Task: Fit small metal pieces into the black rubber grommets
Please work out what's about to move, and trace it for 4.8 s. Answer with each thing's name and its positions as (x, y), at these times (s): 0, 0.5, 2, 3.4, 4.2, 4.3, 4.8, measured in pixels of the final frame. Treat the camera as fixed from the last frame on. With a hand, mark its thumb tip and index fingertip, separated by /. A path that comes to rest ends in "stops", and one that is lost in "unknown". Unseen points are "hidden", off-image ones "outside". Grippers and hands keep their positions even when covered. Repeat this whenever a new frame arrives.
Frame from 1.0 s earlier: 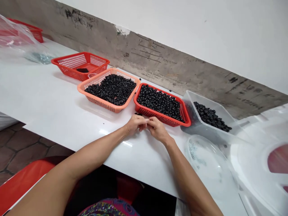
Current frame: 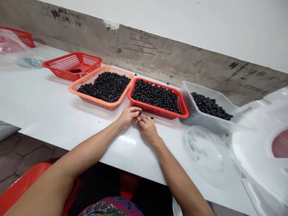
black rubber grommet: (140, 112) (142, 115) (145, 118) (144, 118) (145, 119) stops
left hand: (141, 113)/(142, 110) (143, 115)/(143, 113) (144, 118)/(146, 116) (145, 119)/(146, 117) (147, 120)/(146, 118) (147, 121)/(146, 118) (147, 123)/(148, 121)
right hand: (140, 124)/(136, 122) (149, 118)/(147, 118) (150, 119)/(149, 117) (148, 120)/(148, 119) (149, 121)/(148, 119) (149, 121)/(148, 120) (149, 123)/(147, 123)

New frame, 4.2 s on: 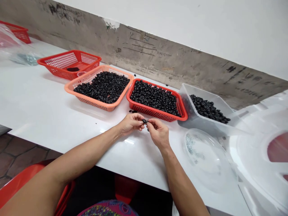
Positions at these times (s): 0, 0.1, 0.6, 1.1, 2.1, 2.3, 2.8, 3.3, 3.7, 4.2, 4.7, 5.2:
black rubber grommet: (144, 121) (144, 121) (145, 123) (145, 124) (146, 127) (146, 128) (142, 128) (182, 115) (218, 104) hidden hidden hidden
left hand: (145, 123)/(144, 120) (146, 123)/(144, 120) (146, 125)/(147, 123) (144, 127)/(147, 126) (146, 128)/(150, 128) (146, 128)/(148, 126) (150, 132)/(151, 128) (146, 126)/(146, 117) (130, 107)/(131, 106) (132, 109)/(133, 108) (132, 109)/(134, 109) (133, 112)/(134, 109)
right hand: (148, 123)/(147, 122) (148, 123)/(146, 122) (148, 125)/(145, 125) (148, 126)/(145, 128) (148, 129)/(145, 125) (148, 129)/(141, 122) (142, 131)/(138, 129) (144, 127)/(140, 121) (212, 106)/(217, 100) (157, 121)/(155, 117) (149, 122)/(146, 121) (146, 123)/(144, 121)

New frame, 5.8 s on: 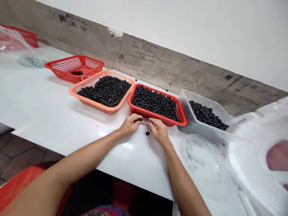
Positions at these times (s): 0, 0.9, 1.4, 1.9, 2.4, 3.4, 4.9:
black rubber grommet: (140, 119) (137, 117) (136, 116) (136, 116) (135, 116) (143, 125) (140, 121)
left hand: (141, 122)/(144, 119) (138, 119)/(140, 116) (138, 118)/(140, 116) (138, 118)/(139, 116) (137, 118)/(139, 115) (144, 129)/(148, 124) (141, 123)/(142, 119)
right hand: (148, 124)/(145, 121) (142, 125)/(143, 123) (141, 122)/(142, 119) (140, 123)/(142, 119) (144, 125)/(141, 123) (143, 126)/(144, 126) (147, 124)/(147, 122)

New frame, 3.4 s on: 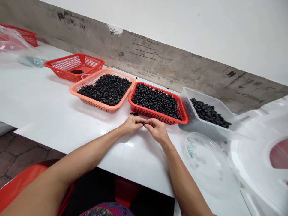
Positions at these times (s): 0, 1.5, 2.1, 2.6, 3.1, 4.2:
left hand: (145, 127)/(149, 122) (142, 121)/(143, 117) (144, 124)/(145, 121) (144, 125)/(145, 122) (143, 126)/(146, 125) (143, 127)/(145, 128)

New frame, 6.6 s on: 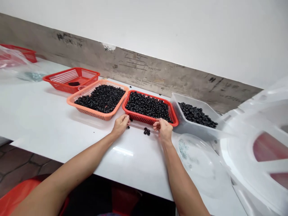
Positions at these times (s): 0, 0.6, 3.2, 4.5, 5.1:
left hand: (129, 116)/(130, 119) (125, 119)/(125, 116) (108, 87)/(110, 90) (128, 127)/(128, 123) (130, 127)/(130, 119)
right hand: (160, 118)/(156, 120) (153, 123)/(152, 128) (144, 122)/(144, 117) (180, 152)/(181, 141) (178, 142)/(178, 141)

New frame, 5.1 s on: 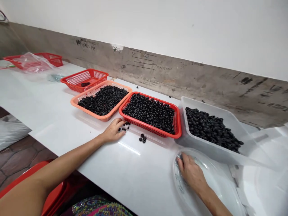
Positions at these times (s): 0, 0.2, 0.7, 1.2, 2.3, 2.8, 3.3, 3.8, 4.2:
pinch of small metal pieces: hidden hidden (191, 155) hidden (132, 132) stops
left hand: (125, 132)/(127, 123) (127, 136)/(132, 128) (127, 134)/(130, 126) (124, 130)/(128, 127) (113, 113)/(120, 117) (116, 116)/(120, 120) (118, 118)/(121, 122) (119, 120)/(122, 124) (120, 120)/(122, 124)
right hand: (179, 157)/(180, 156) (181, 159)/(180, 155) (189, 153)/(189, 153) (132, 131)/(131, 130) (104, 148)/(103, 148) (95, 148)/(94, 148) (144, 146)/(144, 137) (141, 159)/(145, 149) (122, 152)/(128, 141)

